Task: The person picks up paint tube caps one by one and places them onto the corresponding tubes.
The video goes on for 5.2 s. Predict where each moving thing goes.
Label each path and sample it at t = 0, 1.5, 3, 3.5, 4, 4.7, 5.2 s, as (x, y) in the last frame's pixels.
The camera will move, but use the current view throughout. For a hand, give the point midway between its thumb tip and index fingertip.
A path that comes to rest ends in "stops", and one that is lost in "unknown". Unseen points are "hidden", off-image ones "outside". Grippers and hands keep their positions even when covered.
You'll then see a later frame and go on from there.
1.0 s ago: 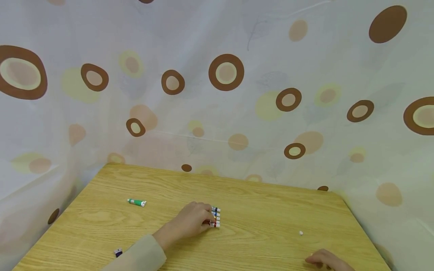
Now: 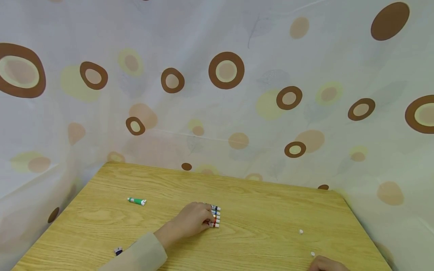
white paint tube: hidden hidden hidden hidden hidden (205, 258) (209, 240)
small white cap: hidden (293, 257) (267, 246) (262, 248) (260, 243) (258, 238) (251, 234)
left hand: (217, 221) (217, 229) outside unknown
right hand: outside (289, 251) (267, 240) (264, 242) (262, 239) (260, 233) (252, 230)

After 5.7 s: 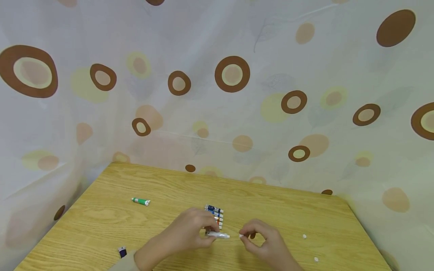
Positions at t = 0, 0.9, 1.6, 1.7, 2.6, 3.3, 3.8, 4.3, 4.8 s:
small white cap: (241, 236) (234, 232) (233, 227) (233, 229) (234, 230) (235, 234) (235, 237) stops
right hand: (244, 231) (238, 229) (236, 224) (236, 226) (237, 226) (237, 230) (238, 234) stops

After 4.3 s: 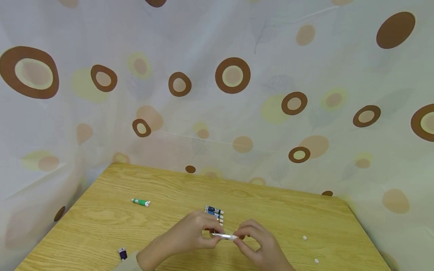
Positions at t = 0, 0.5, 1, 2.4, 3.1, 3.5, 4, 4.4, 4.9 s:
white paint tube: (223, 236) (224, 236) (223, 236) (227, 233) (226, 231) (222, 230) (215, 229) stops
small white cap: (235, 237) (236, 238) (236, 238) (237, 236) (234, 232) (230, 230) (223, 230) stops
left hand: (227, 234) (227, 234) (227, 234) (230, 231) (228, 228) (225, 227) (220, 226) stops
right hand: (237, 234) (238, 235) (237, 234) (239, 233) (237, 231) (238, 229) (250, 229) (264, 230) (290, 235)

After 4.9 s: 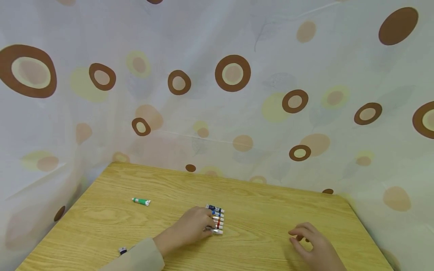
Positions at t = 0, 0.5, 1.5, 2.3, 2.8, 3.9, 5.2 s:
dark purple paint tube: (123, 251) (123, 251) (123, 251) (123, 251) (123, 251) (125, 259) (155, 237)
small white cap: (317, 259) (317, 259) (317, 259) hidden hidden (289, 235) (283, 230)
left hand: (219, 228) (219, 229) (218, 229) (198, 221) (179, 224) (140, 264) (168, 236)
right hand: (291, 234) (309, 238) (312, 254) (303, 244) (296, 236) (288, 229) (283, 225)

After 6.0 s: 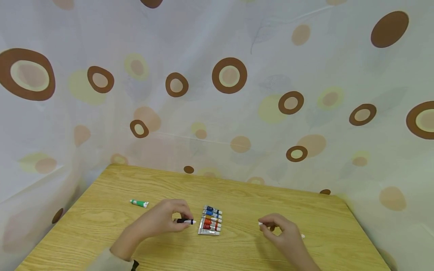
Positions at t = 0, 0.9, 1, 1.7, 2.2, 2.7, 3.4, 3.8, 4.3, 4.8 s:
dark purple paint tube: (185, 221) (213, 220) (214, 219) stops
small white cap: (260, 224) (233, 220) (230, 220) (227, 221) stops
left hand: (198, 221) (222, 218) (224, 218) stops
right hand: (262, 220) (237, 217) (234, 218) (231, 219) (231, 218) (232, 220) (232, 217) (232, 220) stops

